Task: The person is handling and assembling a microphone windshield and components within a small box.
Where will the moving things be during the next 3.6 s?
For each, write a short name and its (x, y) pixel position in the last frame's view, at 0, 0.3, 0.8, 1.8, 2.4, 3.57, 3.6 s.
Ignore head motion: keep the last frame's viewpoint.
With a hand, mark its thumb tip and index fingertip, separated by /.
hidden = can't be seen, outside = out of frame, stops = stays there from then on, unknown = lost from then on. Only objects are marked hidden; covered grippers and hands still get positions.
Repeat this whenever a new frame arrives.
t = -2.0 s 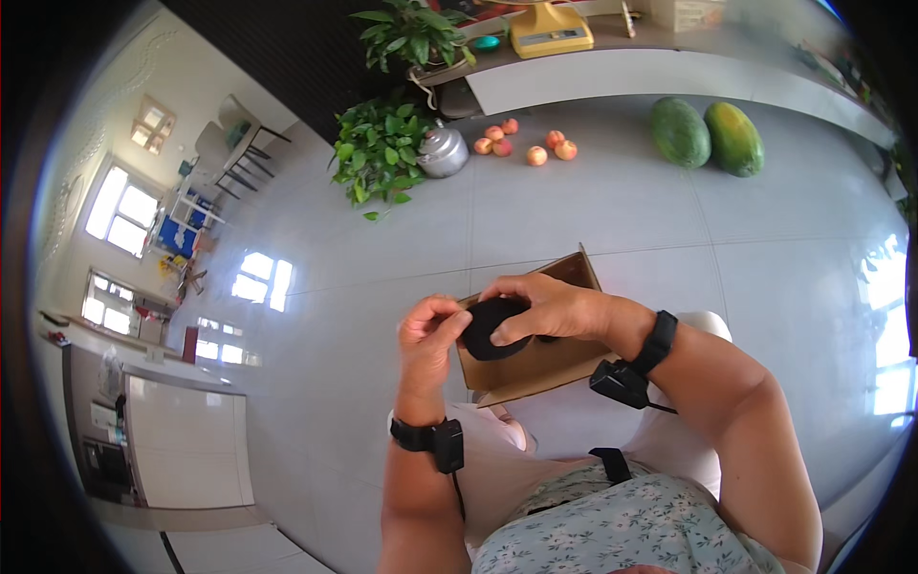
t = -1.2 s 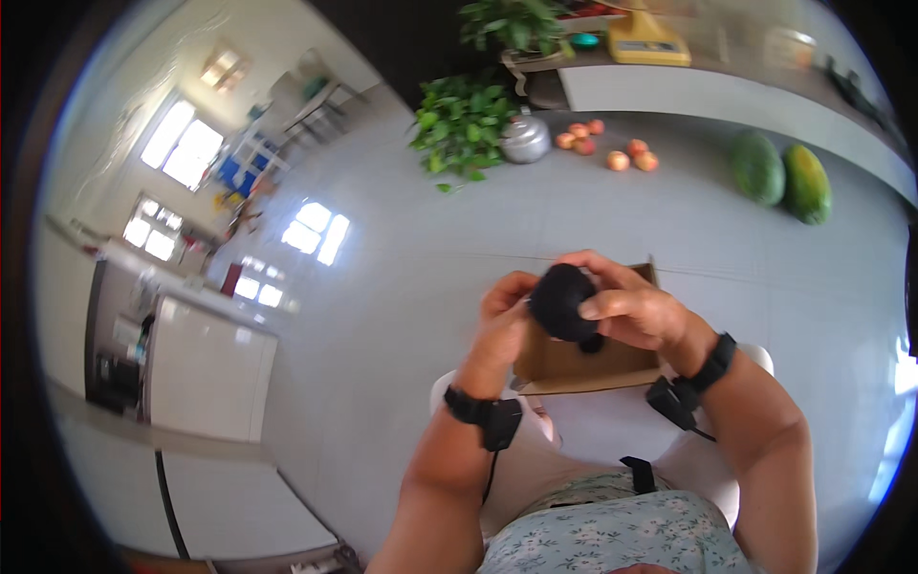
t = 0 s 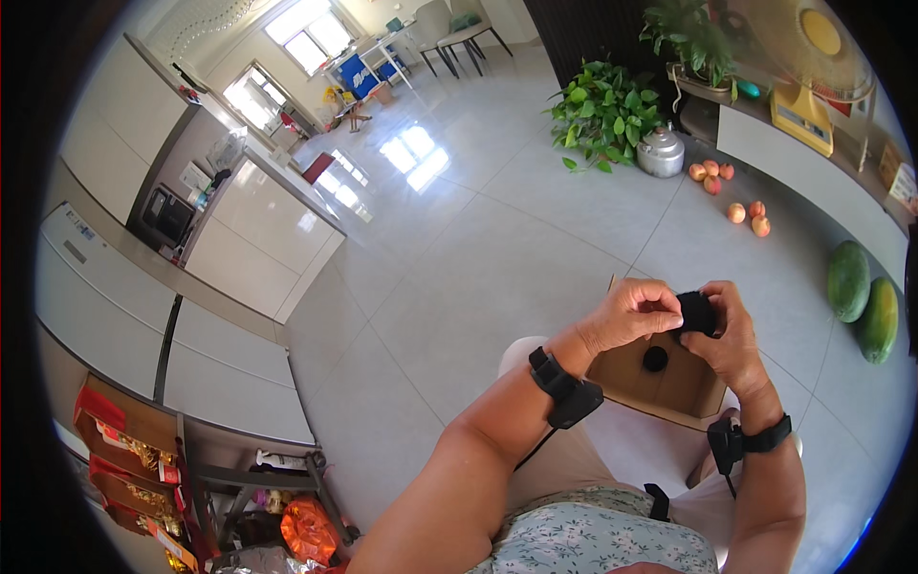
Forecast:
large black yarn ball: (694, 316) (681, 341) (690, 332) (729, 286) (679, 354) (723, 287) (723, 286)
left hand: (677, 323)/(674, 321) (681, 316)/(675, 313) (675, 300)/(676, 302) (688, 344)/(687, 340) (681, 322)/(674, 320) (687, 321)/(685, 324) (688, 325)/(686, 326)
right hand: (690, 336)/(706, 291) (687, 351)/(688, 312) (711, 341)/(690, 291) (723, 299)/(750, 271) (687, 361)/(682, 322) (746, 294)/(741, 264) (746, 292)/(743, 265)

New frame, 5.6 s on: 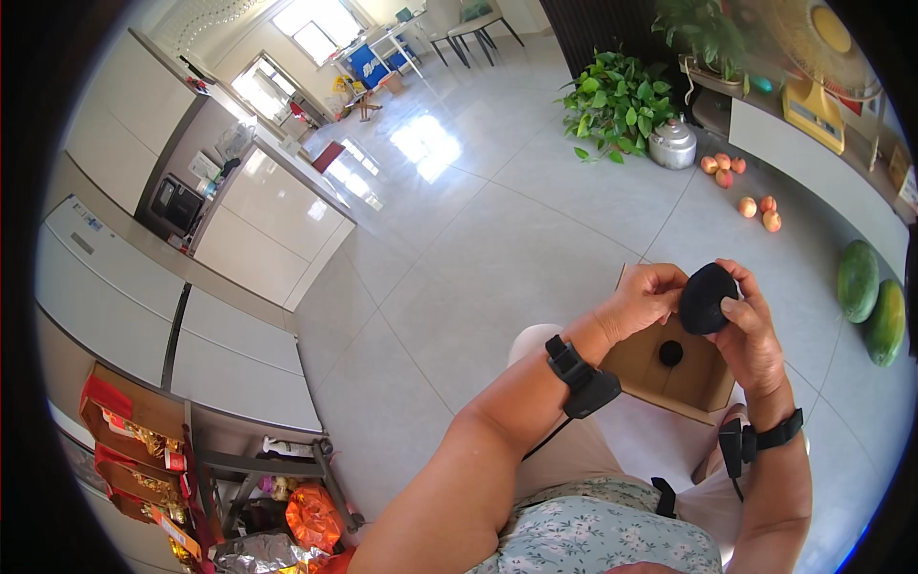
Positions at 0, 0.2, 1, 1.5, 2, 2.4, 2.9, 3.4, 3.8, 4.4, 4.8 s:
large black yarn ball: (707, 298) (703, 303) (727, 282) (691, 325) (694, 301) (717, 282) (694, 310) (694, 294) (718, 274) (724, 284) (691, 309)
left hand: (688, 296)/(692, 293) (683, 296)/(690, 295) (680, 317)/(680, 319) (666, 293)/(666, 295) (672, 291)/(674, 290) (682, 313)/(682, 315) (675, 288)/(674, 292) (675, 275)/(679, 279) (688, 290)/(687, 296) (686, 297)/(687, 299) (678, 268)/(679, 275)
right hand: (732, 300)/(721, 264) (722, 302)/(713, 264) (730, 281)/(748, 266) (685, 341)/(691, 296) (709, 311)/(714, 277) (717, 290)/(739, 270) (691, 326)/(708, 283) (714, 303)/(709, 265) (733, 284)/(737, 256) (715, 298)/(738, 263) (702, 314)/(700, 278)

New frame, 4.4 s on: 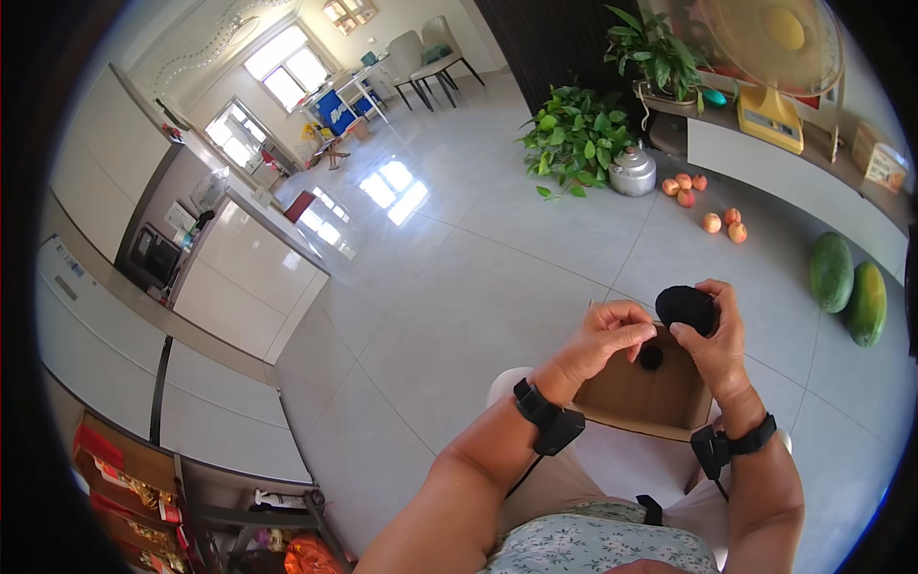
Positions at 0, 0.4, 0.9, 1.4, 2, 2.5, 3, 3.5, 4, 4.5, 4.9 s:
large black yarn ball: (686, 311) (654, 341) (666, 318) (667, 321) (674, 317) (653, 353) (675, 315) (696, 298) (685, 316) (659, 357) (666, 334)
left hand: (649, 330)/(650, 331) (639, 303)/(641, 309) (646, 312)/(649, 316) (647, 317)/(649, 323) (660, 339)/(660, 339) (642, 317)/(642, 318) (649, 321)/(651, 322) (663, 348)/(659, 349) (658, 348)/(653, 347) (648, 326)/(644, 326) (643, 314)/(647, 320)
right hand: (678, 326)/(698, 289) (664, 346)/(661, 310) (679, 320)/(675, 289) (669, 325)/(671, 303) (671, 323)/(685, 286) (661, 352)/(652, 331) (693, 321)/(685, 295) (705, 301)/(711, 289) (676, 331)/(699, 297) (665, 364)/(663, 330) (685, 340)/(669, 302)

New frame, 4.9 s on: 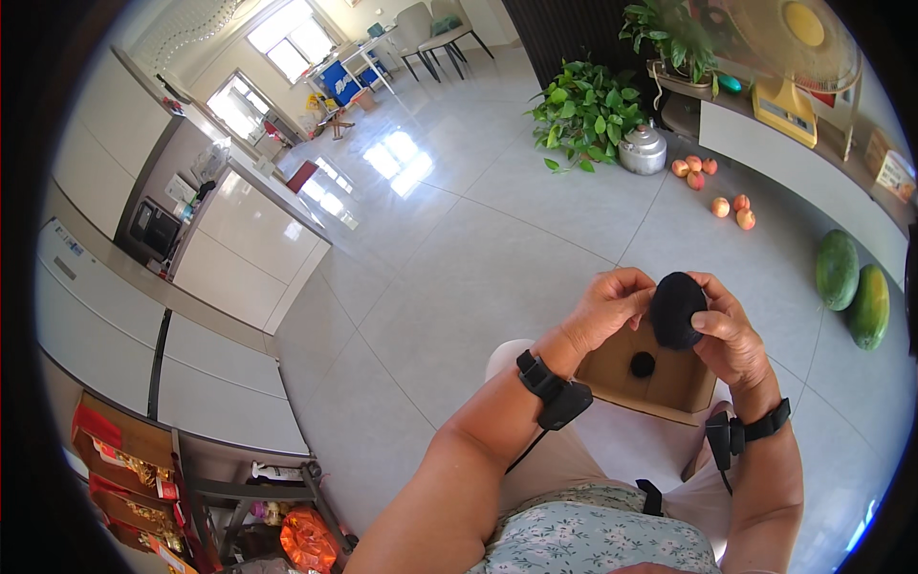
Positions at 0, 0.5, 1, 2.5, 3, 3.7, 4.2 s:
large black yarn ball: (678, 310) (706, 281) (702, 287) (689, 296) (712, 277) (667, 327) (671, 321)
left hand: (654, 290)/(657, 296) (667, 315)/(666, 320) (663, 323)/(661, 324) (662, 301)/(660, 306) (671, 336)/(668, 331) (657, 297)/(655, 298) (656, 294)/(659, 296)
right hand: (698, 317)/(682, 278) (726, 280)/(720, 264) (695, 299)/(716, 266) (711, 302)/(703, 267) (724, 277)/(734, 263) (681, 329)/(676, 283) (691, 323)/(677, 283)

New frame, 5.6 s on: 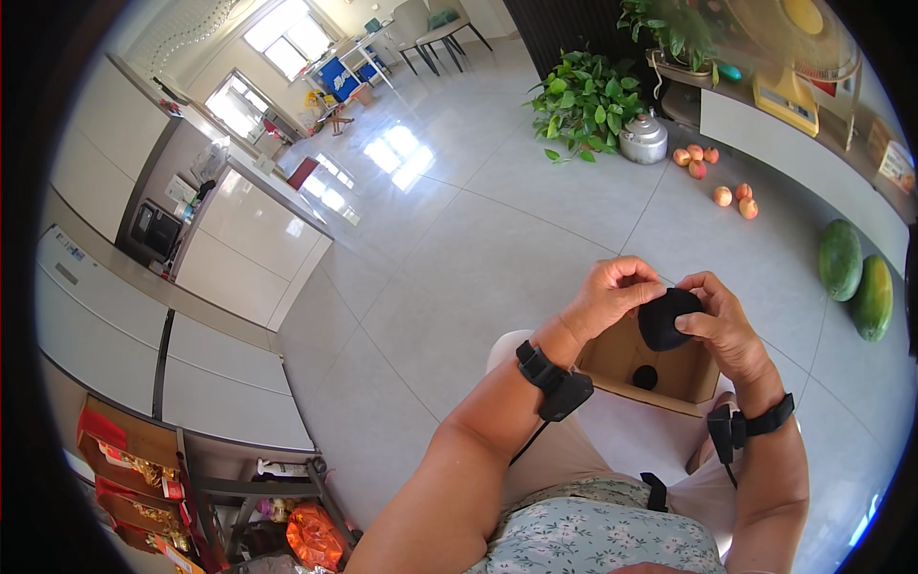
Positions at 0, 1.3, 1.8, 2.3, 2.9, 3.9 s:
large black yarn ball: (668, 319) (697, 284) (682, 303) (671, 315) hidden (683, 295)
left hand: (660, 289)/(658, 289) (670, 314)/(668, 313) (652, 291)/(653, 293) (646, 268)/(647, 273) (646, 279)/(643, 279) (646, 296)/(646, 288)
right hand: (680, 321)/(680, 286) (713, 272)/(728, 252) (680, 312)/(686, 276) (690, 303)/(672, 284) (720, 288)/(704, 273) (686, 296)/(684, 271)

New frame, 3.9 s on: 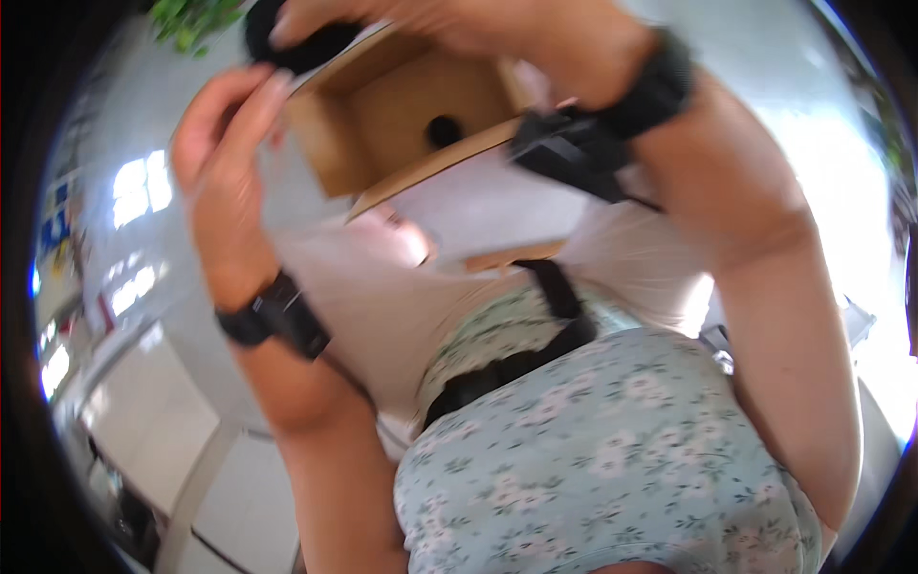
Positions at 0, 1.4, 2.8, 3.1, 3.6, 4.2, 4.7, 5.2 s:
large black yarn ball: (298, 29) (302, 103) (306, 28) (335, 90) (315, 96) (300, 17) (320, 28) (319, 19)
left hand: (270, 87)/(272, 75) (210, 96)/(218, 86) (282, 91)/(284, 86) (292, 92)/(284, 95) (273, 69)/(279, 67) (303, 63)/(309, 63) (312, 68)/(314, 68) (285, 85)/(289, 86)
right hand: (277, 30)/(284, 2) (273, 93)/(270, 91) (320, 51)/outside (337, 101)/(312, 66) (328, 78)/(282, 63) outside (314, 28)/(307, 2) (318, 54)/outside

